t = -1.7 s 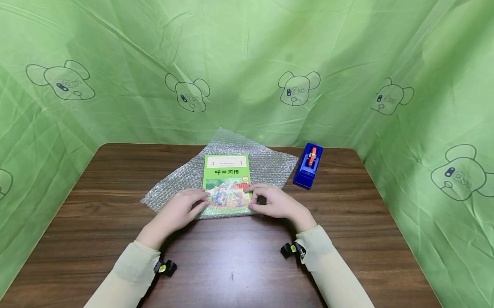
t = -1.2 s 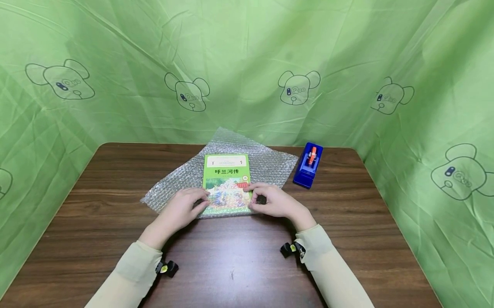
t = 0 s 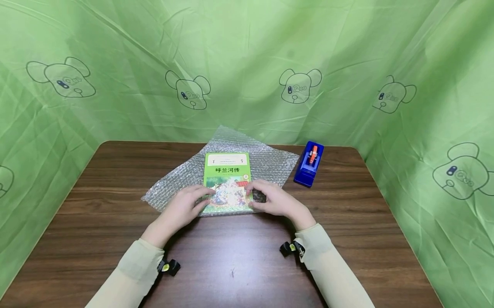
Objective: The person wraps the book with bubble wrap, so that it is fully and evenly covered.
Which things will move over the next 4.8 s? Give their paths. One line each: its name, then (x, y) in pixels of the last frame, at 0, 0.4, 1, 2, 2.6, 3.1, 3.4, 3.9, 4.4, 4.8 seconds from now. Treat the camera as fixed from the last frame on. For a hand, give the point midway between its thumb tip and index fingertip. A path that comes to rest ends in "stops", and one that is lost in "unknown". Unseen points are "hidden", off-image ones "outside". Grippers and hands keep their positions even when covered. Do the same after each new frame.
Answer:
left hand: (210, 198) (212, 201) (213, 202) (210, 195) (193, 149) (201, 146) (204, 144) (209, 144) (220, 150) (223, 155)

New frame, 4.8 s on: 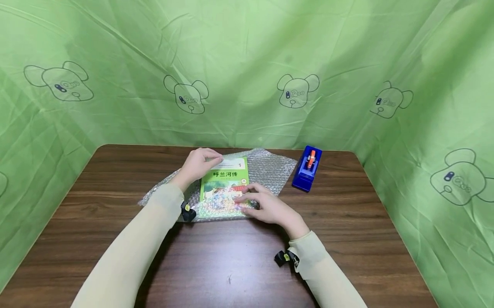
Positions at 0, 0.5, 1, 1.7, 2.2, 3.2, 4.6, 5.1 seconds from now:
left hand: (221, 159) (219, 167) (219, 174) (221, 187) stops
right hand: (238, 208) (237, 208) (237, 208) (237, 208) (238, 208) (237, 208) (254, 195) (270, 191)

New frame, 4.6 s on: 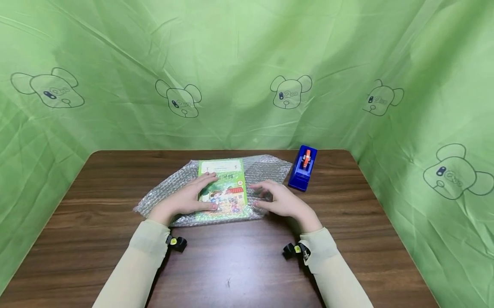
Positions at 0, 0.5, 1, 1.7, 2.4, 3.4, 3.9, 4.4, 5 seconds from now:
right hand: (251, 197) (266, 192) (271, 192) (270, 183) (278, 177) (264, 180) (257, 178) (239, 177) (230, 181)

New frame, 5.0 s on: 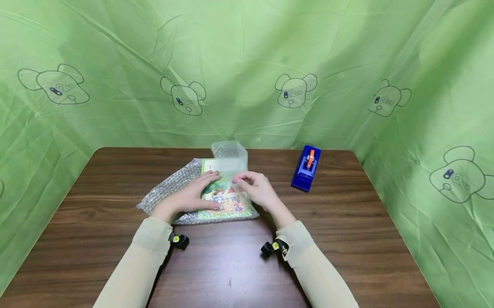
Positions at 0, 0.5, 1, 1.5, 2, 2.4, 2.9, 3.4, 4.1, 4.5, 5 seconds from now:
right hand: (233, 180) (234, 186) (233, 186) (236, 180) (236, 181) (234, 182) (233, 183) (232, 184) (231, 184) (232, 186) (237, 196)

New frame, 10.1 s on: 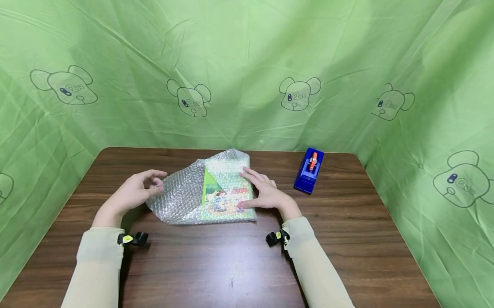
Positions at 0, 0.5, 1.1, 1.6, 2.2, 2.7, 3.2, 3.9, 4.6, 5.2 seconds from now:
left hand: (162, 184) (162, 187) (176, 174) (193, 170) (210, 175) (207, 171) (206, 173) (216, 177) (227, 181) (226, 194)

